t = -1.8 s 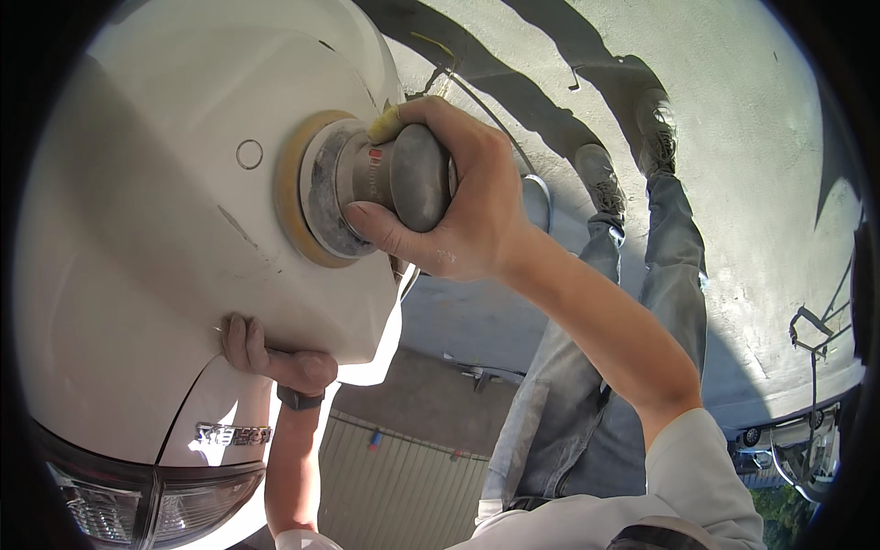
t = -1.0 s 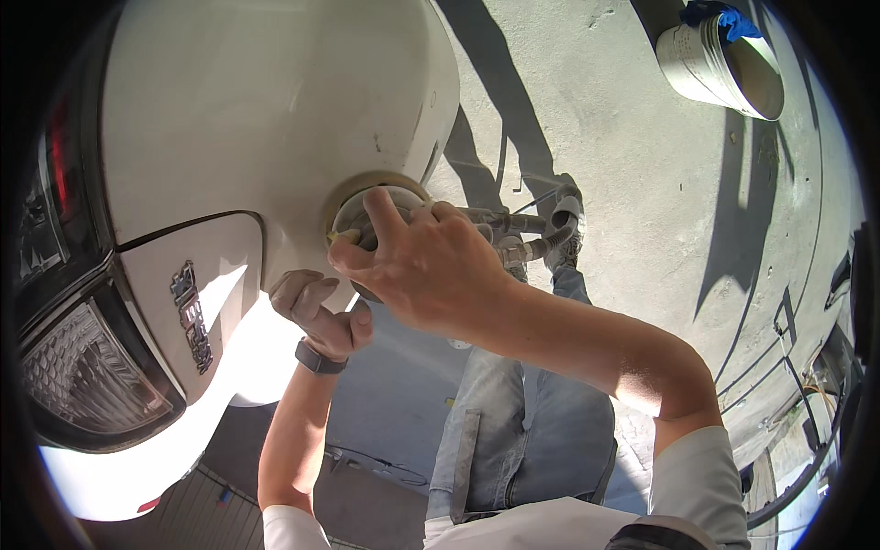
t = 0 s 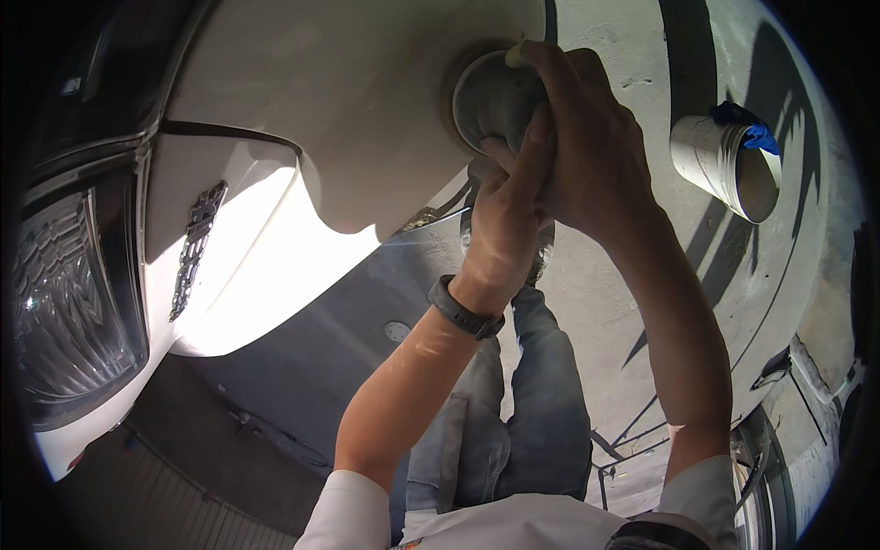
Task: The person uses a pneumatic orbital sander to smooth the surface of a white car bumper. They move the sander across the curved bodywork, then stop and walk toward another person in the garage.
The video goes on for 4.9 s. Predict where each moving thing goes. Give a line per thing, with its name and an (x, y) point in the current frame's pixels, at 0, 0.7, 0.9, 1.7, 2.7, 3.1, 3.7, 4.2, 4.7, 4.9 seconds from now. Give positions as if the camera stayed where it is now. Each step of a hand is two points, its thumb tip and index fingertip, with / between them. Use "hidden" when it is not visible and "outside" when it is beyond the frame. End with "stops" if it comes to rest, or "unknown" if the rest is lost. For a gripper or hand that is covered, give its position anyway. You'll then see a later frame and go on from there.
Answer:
gray pneumatic orbital sander: (500, 107) (448, 190) (499, 147) (441, 237) (508, 204) (509, 202) (477, 192) (431, 235) (433, 229) (513, 133)
left hand: (499, 156)/(545, 135) (435, 225)/(427, 200) (498, 175)/(460, 129) (432, 220)/(443, 197) (492, 170)/(506, 161) (486, 171)/(504, 163) (479, 176)/(484, 160) (419, 225)/(428, 208) (427, 203)/(434, 189) (516, 98)/(520, 98)
right hand: (494, 146)/(507, 61) (506, 259)/(531, 217) (551, 231)/(558, 215) (469, 307)/(509, 270) (536, 296)/(573, 274) (533, 292)/(568, 277) (511, 268)/(541, 245) (468, 304)/(504, 267) (473, 305)/(511, 273) (555, 210)/(556, 220)

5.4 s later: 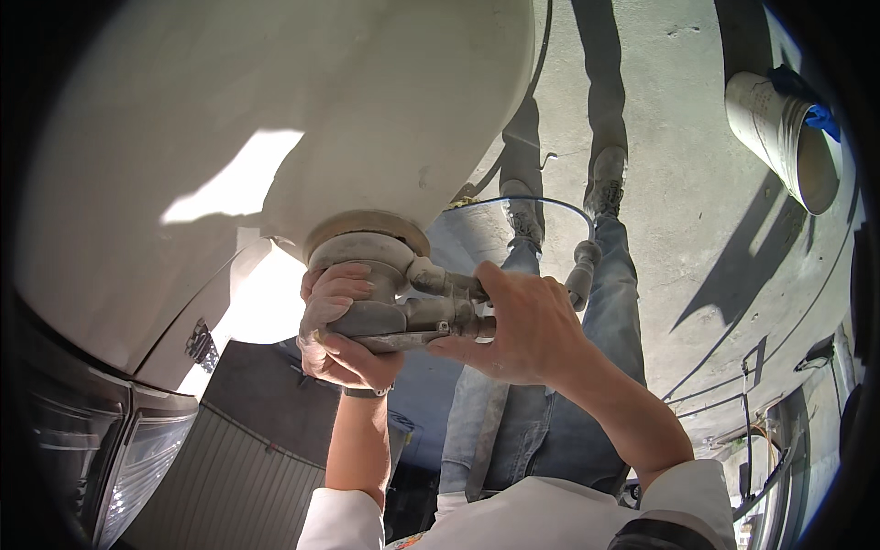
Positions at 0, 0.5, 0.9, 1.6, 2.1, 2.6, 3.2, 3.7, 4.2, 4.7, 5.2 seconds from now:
gray pneumatic orbital sander: (382, 289) (418, 233) (409, 243) (426, 233) (468, 220) (419, 272) (500, 180) (503, 158) (491, 153) (476, 199) (528, 111)
left hand: (334, 323)/(351, 285) (386, 248)/(403, 225) (360, 284)/(384, 250) (364, 284)/(384, 243) (426, 277)/(440, 219) (380, 333)/(397, 273) (467, 181)/(482, 131) (459, 176)/(475, 141) (419, 222)/(446, 170) (403, 252)/(420, 202) (464, 97)/(485, 96)
right hand: (441, 344)/(495, 300) (455, 319)/(502, 283) (442, 337)/(501, 297) (462, 325)/(518, 286) (520, 292)/(569, 248) (468, 328)/(517, 276) (541, 273)/(564, 240) (558, 271)/(584, 245) (527, 284)/(572, 255) (508, 313)/(559, 266) (566, 227)/(591, 237)

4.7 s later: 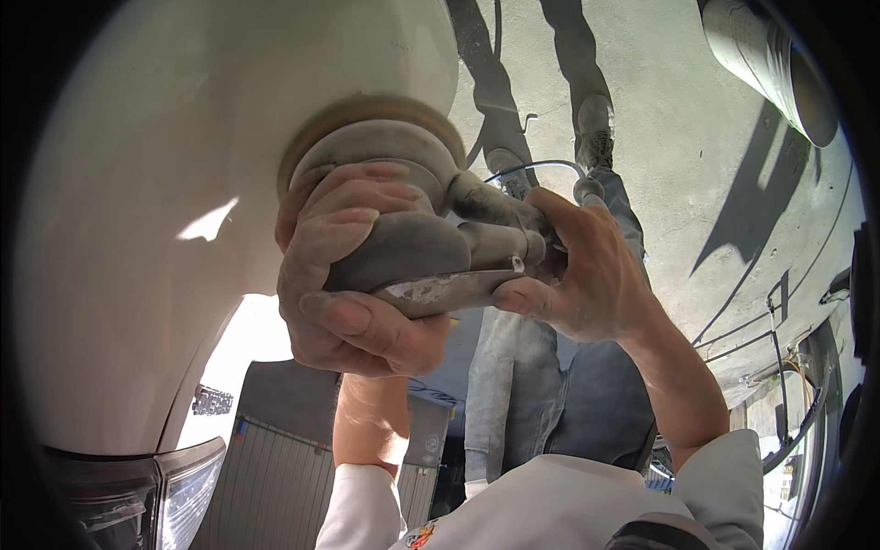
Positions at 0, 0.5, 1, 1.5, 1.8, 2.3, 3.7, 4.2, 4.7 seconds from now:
gray pneumatic orbital sander: (410, 217) (421, 119) (363, 217) outside (354, 234) outside (393, 183) (404, 227) (379, 323)
left hand: (331, 306)/(344, 244) (293, 174)/(356, 127) (265, 296)/(298, 198) unknown
right hand: (471, 326)/(532, 255) (496, 244)/(557, 223) (448, 309)/(524, 246) (616, 7)/(585, 110) (446, 325)/(511, 254) (587, 79)/(578, 167) (477, 300)/(536, 231) (442, 322)/(508, 262) (430, 352)/(482, 296)

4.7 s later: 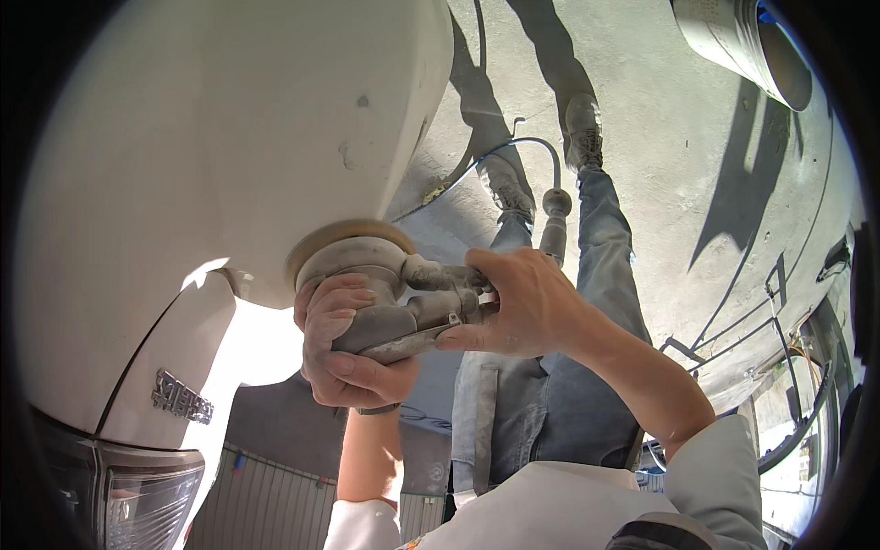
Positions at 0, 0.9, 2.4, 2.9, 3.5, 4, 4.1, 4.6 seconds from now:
gray pneumatic orbital sander: (382, 300) (453, 220) (411, 232) (403, 243) (405, 115) (412, 180) (417, 119) (450, 71)
left hand: (328, 345)/(355, 273) (393, 236)/(442, 189) (359, 246)/(394, 201) (337, 244)/(359, 175) (298, 137)/(354, 91) (317, 167)/(370, 87) (327, 120)/(374, 73) (364, 103)/(395, 74)
right hand: (442, 339)/(492, 280) (497, 330)/(570, 294) (476, 298)/(524, 245) (462, 303)/(521, 255) (482, 224)/(531, 203) (476, 264)/(541, 223) (494, 221)/(544, 201) (525, 185)/(542, 191)

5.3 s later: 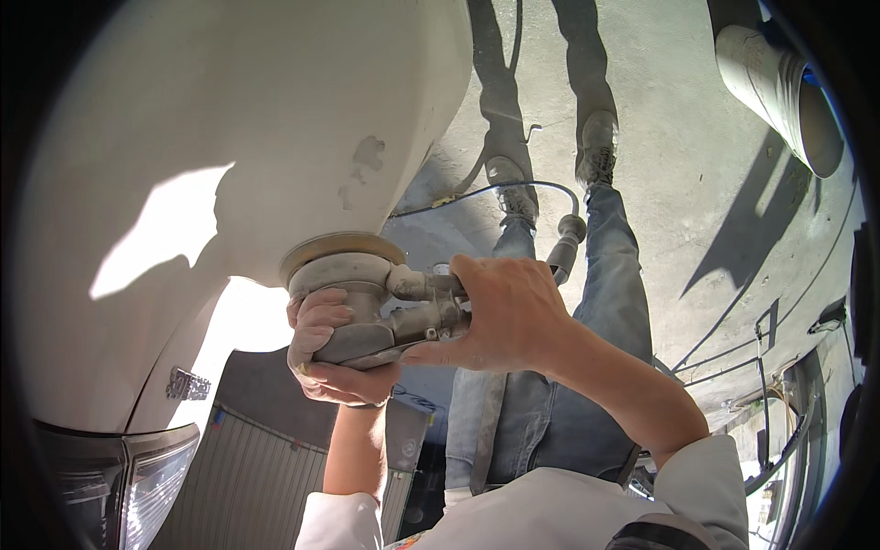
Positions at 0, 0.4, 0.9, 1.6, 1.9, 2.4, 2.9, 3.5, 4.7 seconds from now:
gray pneumatic orbital sander: (366, 308) (494, 107) (393, 277) (469, 169) (367, 313) (385, 282) (385, 282) (379, 301) (474, 124)
left hand: (322, 364)/(323, 311) (380, 181)/(420, 119) (330, 353)/(357, 291) (367, 263)/(394, 185) (336, 373)/(329, 326) (333, 349)/(346, 289) (344, 354)/(374, 288) (341, 360)/(350, 313) (309, 348)/(217, 355)
right hand: (416, 357)/(479, 299) (562, 220)/(564, 189) (431, 339)/(499, 289) (509, 288)/(547, 231) (422, 354)/(479, 293) (440, 323)/(518, 269) (445, 324)/(514, 270) (431, 344)/(488, 294) (461, 148)/(508, 111)

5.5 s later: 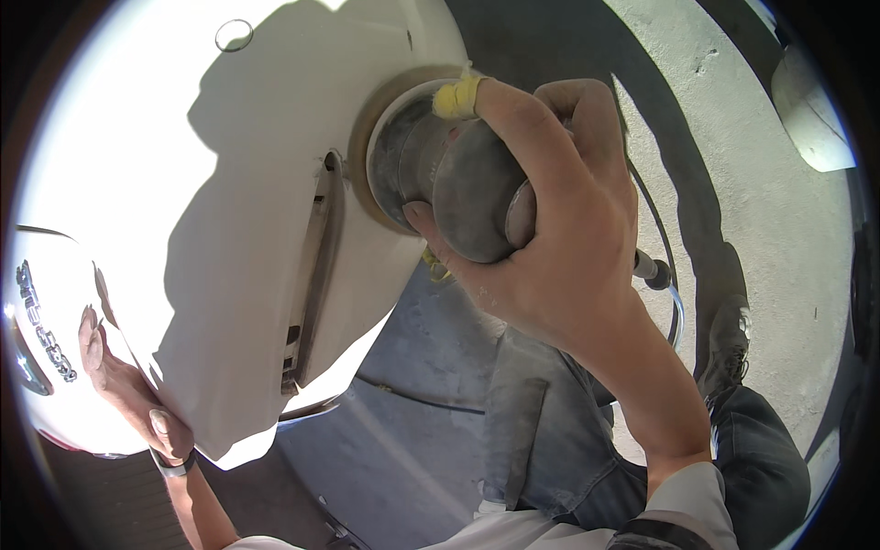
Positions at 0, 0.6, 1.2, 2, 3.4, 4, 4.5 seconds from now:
gray pneumatic orbital sander: (447, 168) (402, 275) (437, 202) (356, 247) (381, 291) (449, 276) (452, 172)
right hand: (443, 223)/(471, 102) (404, 323)/(381, 295) (464, 282)/(428, 209) (385, 275)/(392, 272) (447, 372)/(362, 314) (494, 341)/(407, 249) (463, 225)/(464, 130)

